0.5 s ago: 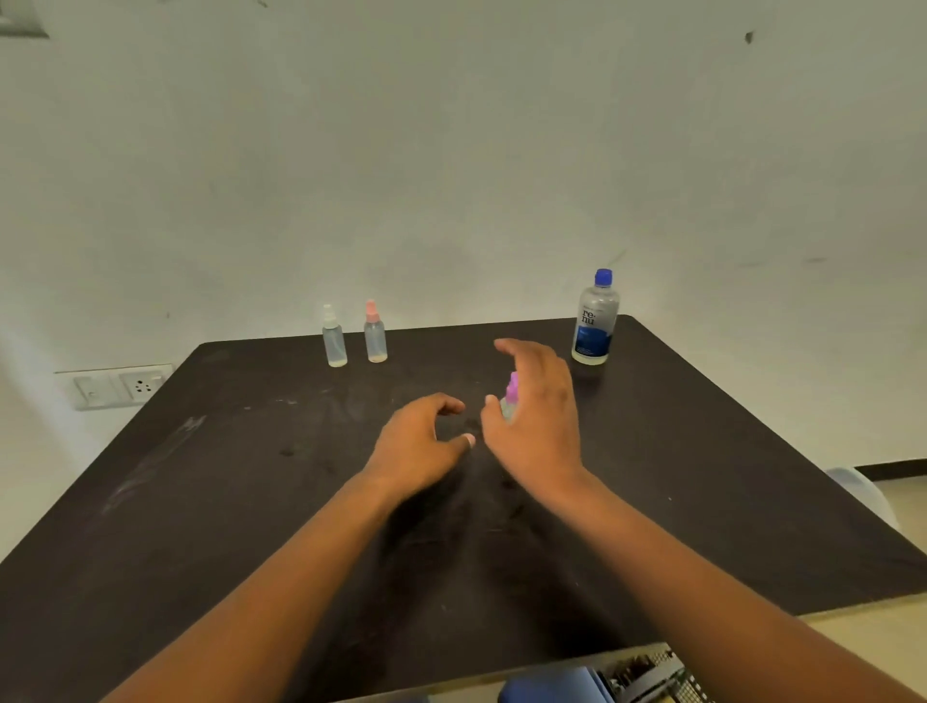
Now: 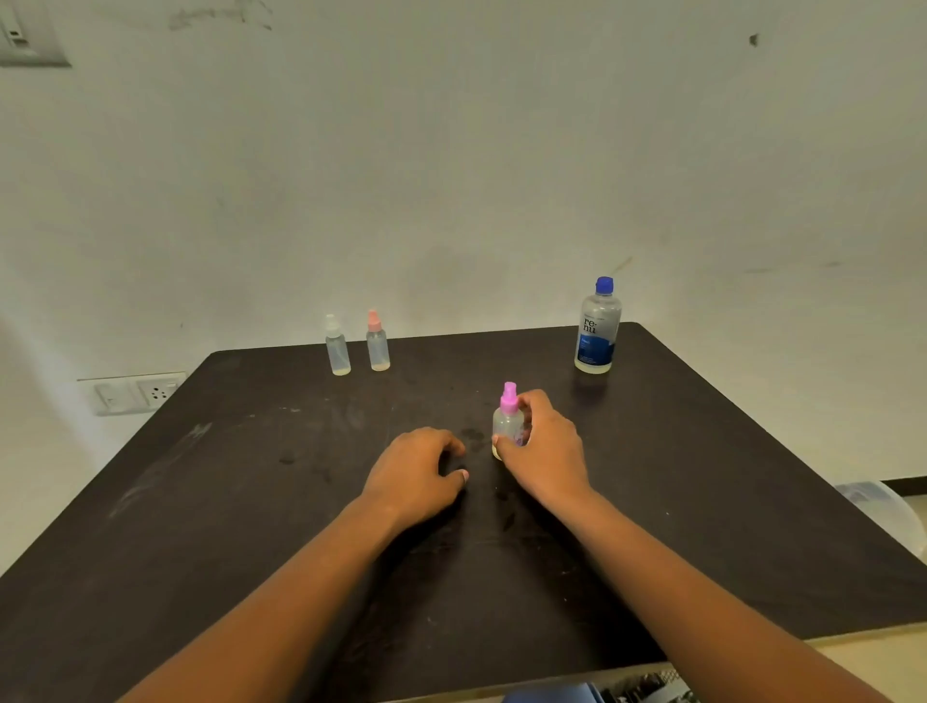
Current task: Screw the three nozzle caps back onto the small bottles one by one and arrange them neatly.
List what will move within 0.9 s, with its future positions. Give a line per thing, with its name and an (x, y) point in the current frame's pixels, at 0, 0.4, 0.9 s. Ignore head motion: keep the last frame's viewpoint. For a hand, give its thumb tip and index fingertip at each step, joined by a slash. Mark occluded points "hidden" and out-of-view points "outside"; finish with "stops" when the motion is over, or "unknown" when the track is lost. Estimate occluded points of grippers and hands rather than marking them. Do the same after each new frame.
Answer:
small spray bottle with purple nozzle: (507, 425) (481, 391) (453, 334)
left hand: (465, 466)/(460, 443) (448, 424)/(433, 394) (428, 403)/(406, 390)
right hand: (494, 438)/(516, 403) (470, 397)/(486, 373) (446, 342)/(459, 321)

